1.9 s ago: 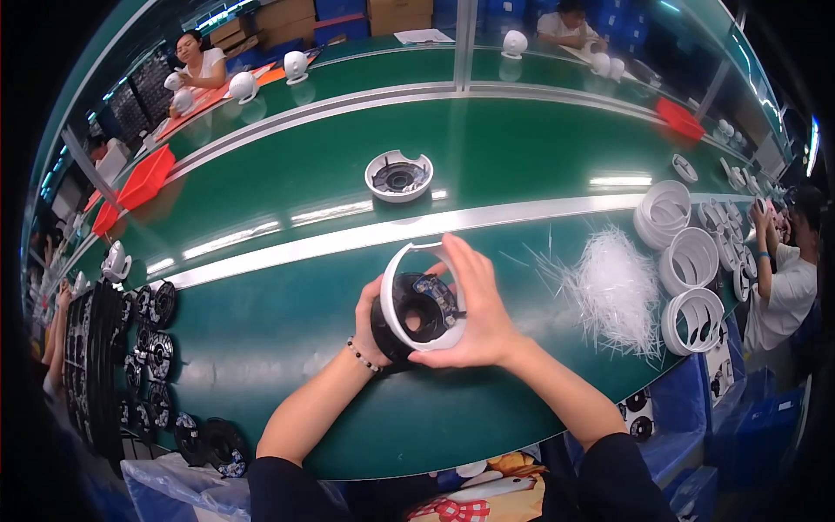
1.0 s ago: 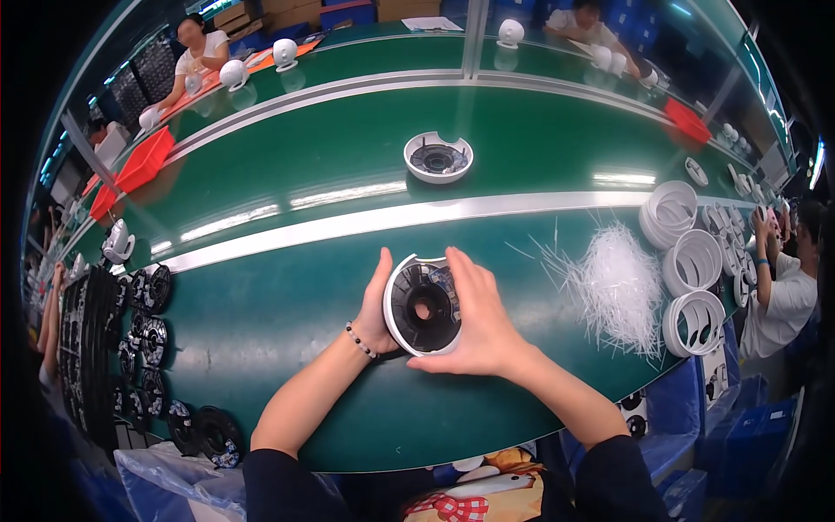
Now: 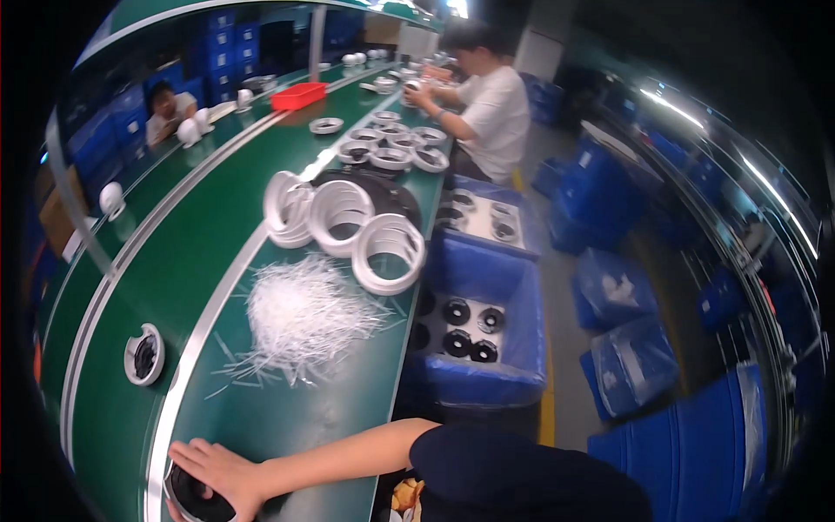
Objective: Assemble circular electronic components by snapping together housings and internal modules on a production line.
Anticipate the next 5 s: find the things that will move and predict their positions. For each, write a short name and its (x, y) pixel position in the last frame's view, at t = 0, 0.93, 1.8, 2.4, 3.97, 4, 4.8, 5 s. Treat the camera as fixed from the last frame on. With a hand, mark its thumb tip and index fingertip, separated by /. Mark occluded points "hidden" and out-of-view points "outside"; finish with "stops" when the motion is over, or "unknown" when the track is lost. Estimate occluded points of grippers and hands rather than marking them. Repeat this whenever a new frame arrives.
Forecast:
white plastic housing ring: (200, 493) (126, 466) (172, 296) stops
black round circuit module: (201, 492) (127, 465) (171, 295) stops
white plastic housing ring: (389, 254) (389, 254) (313, 261) (275, 503) (192, 490) (191, 494) (198, 513) (195, 512)
black round circuit module: hidden hidden hidden outside (183, 512) (184, 516) outside outside
left hand: (167, 496)/(177, 467) (118, 477)/(115, 469) unknown
right hand: outside/(174, 446) (305, 310)/(290, 286) (335, 315)/(334, 307) (328, 506)/(313, 504) (220, 511)/(179, 431) (225, 515)/(176, 434) outside/(184, 461) outside/(181, 461)

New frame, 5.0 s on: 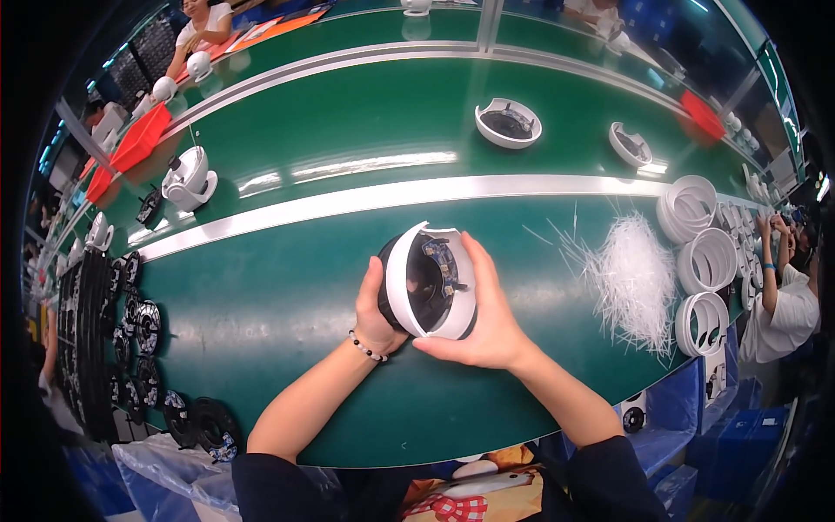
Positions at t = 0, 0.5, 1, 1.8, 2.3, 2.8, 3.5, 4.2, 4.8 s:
white plastic housing ring: (431, 282) (429, 281) (426, 294) (405, 141) (362, 159) stops
black round circuit module: (416, 283) (424, 283) (424, 290) (403, 138) (355, 163) stops
white plastic housing ring: (705, 324) (705, 324) (705, 324) (703, 313) (699, 318) (753, 273) (470, 338) (452, 237) (423, 260)
black round circuit module: (214, 428) (214, 428) (214, 428) (214, 428) (214, 428) (219, 400) (359, 205) (407, 232) (409, 265)
left hand: (369, 250)/(423, 237) (356, 247)/(437, 242) (382, 247)/(439, 253) (342, 131)/(354, 131) (183, 315)/(172, 308) (220, 394)/(211, 367) (358, 206)/(330, 184) (402, 248)/(392, 216) (355, 228)/(420, 224)
right hand: (423, 341)/(471, 234) (419, 342)/(479, 234) (427, 351)/(467, 237) (684, 335)/(693, 323) (697, 317)/(701, 311) (730, 299)/(728, 300) (493, 373)/(493, 271) (444, 290)/(498, 190) (416, 312)/(471, 201)

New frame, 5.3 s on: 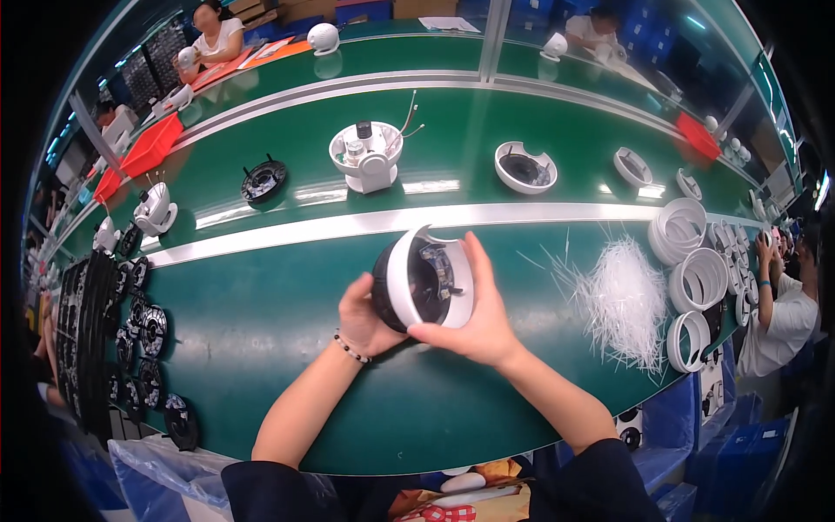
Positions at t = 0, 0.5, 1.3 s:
white plastic housing ring: (432, 281) (418, 290) (417, 301)
right hand: (417, 328)/(474, 237) (401, 342)/(461, 244) (419, 348)/(452, 244)

